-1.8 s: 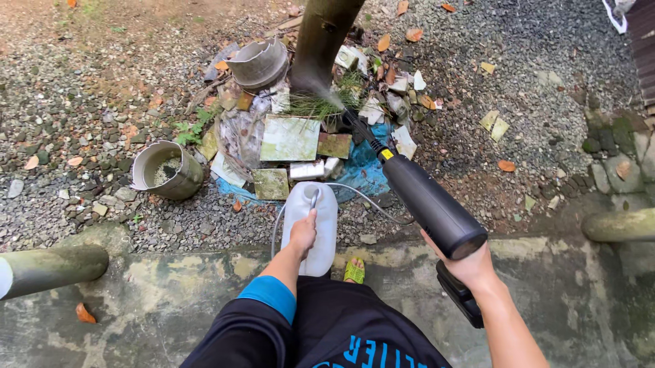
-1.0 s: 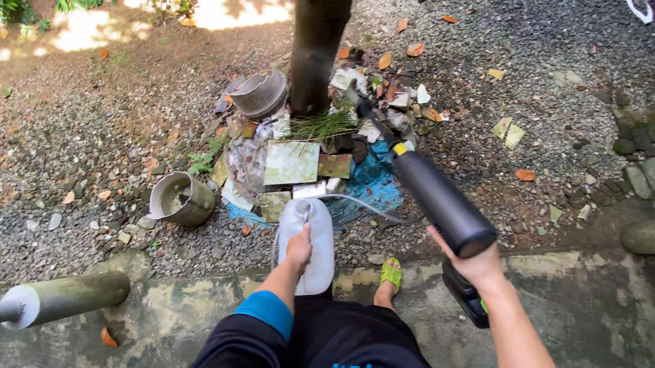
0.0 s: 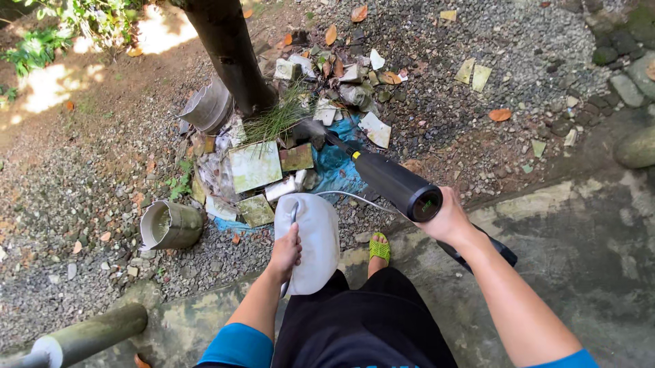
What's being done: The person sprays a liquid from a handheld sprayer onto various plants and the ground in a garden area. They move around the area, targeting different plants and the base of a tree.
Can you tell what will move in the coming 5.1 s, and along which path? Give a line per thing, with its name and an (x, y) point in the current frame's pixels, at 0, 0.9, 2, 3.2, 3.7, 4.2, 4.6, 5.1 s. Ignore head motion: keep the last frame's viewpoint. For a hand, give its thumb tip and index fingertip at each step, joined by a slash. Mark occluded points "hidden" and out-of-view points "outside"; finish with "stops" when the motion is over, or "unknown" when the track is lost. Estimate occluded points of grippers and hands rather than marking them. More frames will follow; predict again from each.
black cordless sprayer gun with hose: (395, 185) (379, 176) (353, 177) (351, 167) (315, 197) (336, 177) (297, 194) (206, 243)
white plastic jerrycan: (308, 242) (298, 248) (291, 256) (297, 247) (293, 258) (287, 264) (276, 279) (222, 333)
left hand: (296, 222)/(299, 242) (283, 229)/(290, 247) (278, 236)/(288, 254) (278, 231)/(286, 249) (271, 245)/(282, 260) (264, 253)/(275, 268) (252, 272)/(266, 286) (202, 324)/(218, 336)
right hand: (410, 214)/(418, 206) (386, 209)/(396, 200) (371, 209)/(373, 193) (364, 192)/(365, 178) (334, 219)/(333, 204) (356, 204)/(354, 191) (322, 215)/(319, 203) (231, 252)/(232, 244)

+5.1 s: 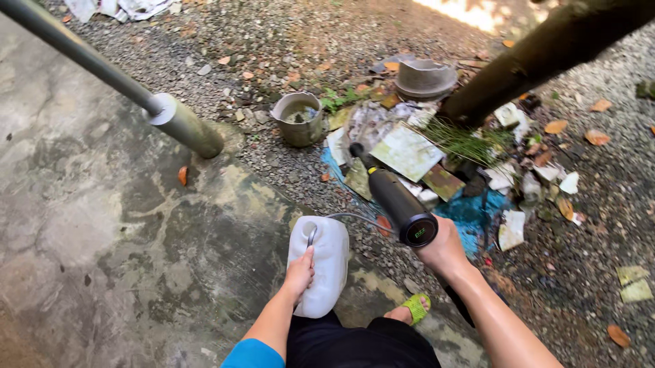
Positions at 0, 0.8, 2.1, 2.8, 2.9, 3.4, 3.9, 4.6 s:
black cordless sprayer gun with hose: (400, 205) (216, 159) outside outside outside outside outside outside
white plastic jerrycan: (318, 265) (205, 252) outside outside outside outside outside outside
left hand: (313, 242)/(314, 263) (195, 233)/(205, 246) outside/(2, 192) outside outside outside outside outside
right hand: (413, 234)/(418, 229) (236, 174)/(239, 170) outside outside outside outside outside outside

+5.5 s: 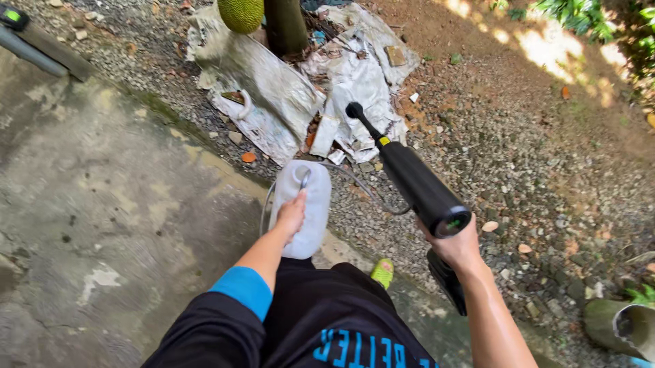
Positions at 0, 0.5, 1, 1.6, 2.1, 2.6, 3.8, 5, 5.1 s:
black cordless sprayer gun with hose: (422, 187) (370, 196) (330, 231) (277, 171) (230, 116) (229, 110) (309, 103) (330, 129) (327, 115)
white plastic jerrycan: (301, 209) (265, 206) (220, 237) (169, 192) (138, 154) (144, 150) (203, 115) (231, 118) (233, 120)
left hand: (307, 183)/(307, 206) (272, 178)/(273, 200) (228, 217)/(227, 239) (184, 171)/(178, 192) (150, 126)/(147, 147) (151, 123)/(149, 144) (209, 87)/(206, 112) (242, 99)/(238, 119) (242, 101)/(238, 121)
right hand: (417, 224)/(430, 208) (363, 233)/(376, 210) (316, 261)/(336, 248) (261, 199)/(289, 180) (209, 142)/(235, 124) (211, 140)/(235, 127) (292, 135)/(314, 127) (317, 152)/(334, 146) (312, 138)/(332, 126)

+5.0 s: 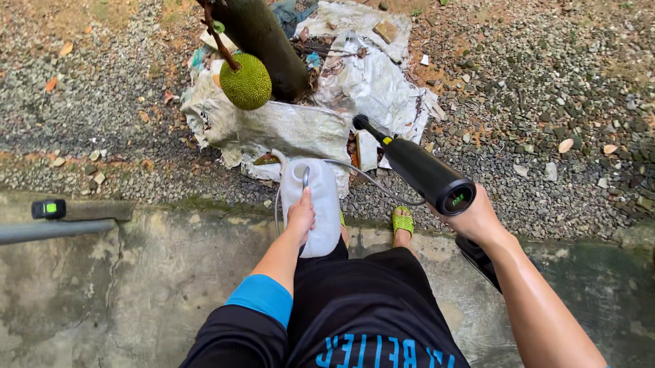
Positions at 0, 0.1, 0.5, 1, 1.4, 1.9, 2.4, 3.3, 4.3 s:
black cordless sprayer gun with hose: (427, 175) (425, 168) (452, 143) (488, 113) (472, 137) (471, 138) (461, 143) (422, 158) (475, 156)
white plastic jerrycan: (310, 206) (312, 207) (324, 218) (333, 223) (350, 218) (365, 212) (361, 213) (331, 237) (352, 235)
left hand: (309, 182)/(316, 203) (310, 184)/(316, 205) (309, 201)/(319, 218) (315, 211)/(328, 227) (337, 205)/(346, 222) (357, 196)/(364, 214) (353, 194)/(362, 212) (326, 215)/(337, 234) (346, 210)/(358, 227)
right hand: (429, 206)/(439, 189) (426, 200)/(433, 175) (452, 177)/(454, 149) (487, 153)/(489, 130) (478, 163)/(481, 145) (484, 167)/(485, 162) (475, 169)/(474, 157) (434, 186)/(438, 170) (482, 192)/(485, 164)

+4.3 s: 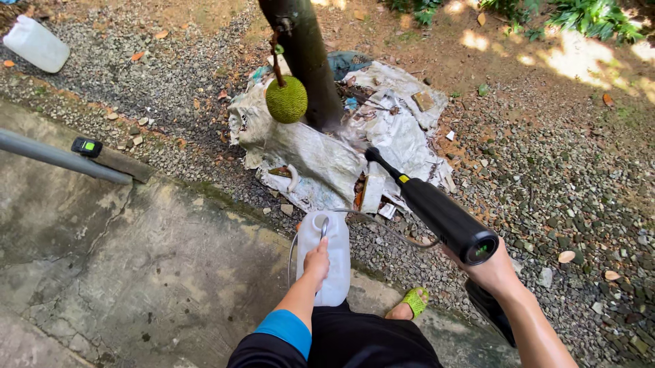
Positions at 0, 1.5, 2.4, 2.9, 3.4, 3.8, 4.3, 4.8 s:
black cordless sprayer gun with hose: (446, 219) (476, 142) (548, 51) (519, 103) (538, 63) (508, 82) (482, 36) (460, 30)
white plastic jerrycan: (323, 258) (395, 193) (435, 184) (427, 189) (427, 179) (428, 160) (416, 149) (413, 144)
left hand: (326, 233)/(332, 252) (389, 174)/(398, 190) (424, 169)/(434, 182) (412, 177)/(424, 188) (412, 168)/(425, 179) (415, 147)/(427, 157) (398, 137)/(414, 145) (391, 138)/(409, 142)
right hand: (443, 251)/(454, 229) (497, 161)/(500, 156) (560, 82)/(554, 70) (537, 119)/(527, 107) (553, 88)/(547, 81) (526, 99)/(520, 88) (495, 58)/(495, 53) (476, 44)/(469, 39)

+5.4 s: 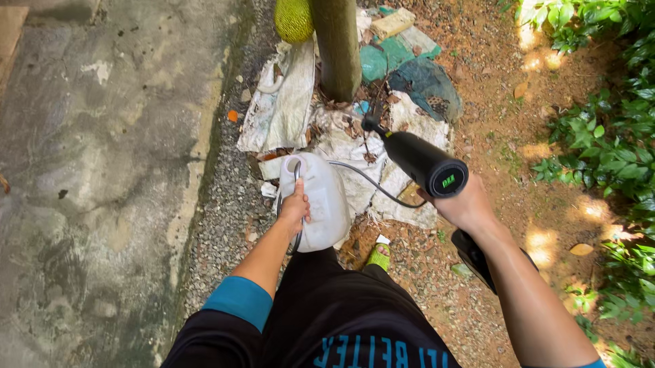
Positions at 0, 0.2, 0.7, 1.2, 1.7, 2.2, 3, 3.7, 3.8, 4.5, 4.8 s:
black cordless sprayer gun with hose: (424, 163) (440, 145) (440, 153) (413, 127) (423, 125) (451, 140) (496, 122) (466, 91) (465, 92) (479, 70) (492, 64)
white plastic jerrycan: (314, 201) (323, 205) (328, 204) (330, 198) (329, 195) (349, 203) (406, 208) (402, 201) (402, 200) (408, 184) (419, 185)
left hand: (300, 179)/(306, 200) (311, 183)/(315, 205) (312, 184)/(319, 204) (324, 180)/(327, 198) (328, 177)/(331, 195) (345, 186)/(351, 202) (405, 200)/(409, 220) (410, 189)/(411, 208) (410, 187)/(411, 206) (390, 175)/(403, 190) (399, 179)/(415, 191)
right hand: (418, 191)/(432, 168) (434, 182)/(447, 161) (437, 184)/(449, 173) (413, 158)/(424, 152) (422, 152)/(433, 144) (454, 165)/(465, 160) (501, 153)/(506, 146) (474, 114)/(475, 103) (475, 114)/(480, 106) (504, 88)/(505, 82) (519, 80)/(516, 76)

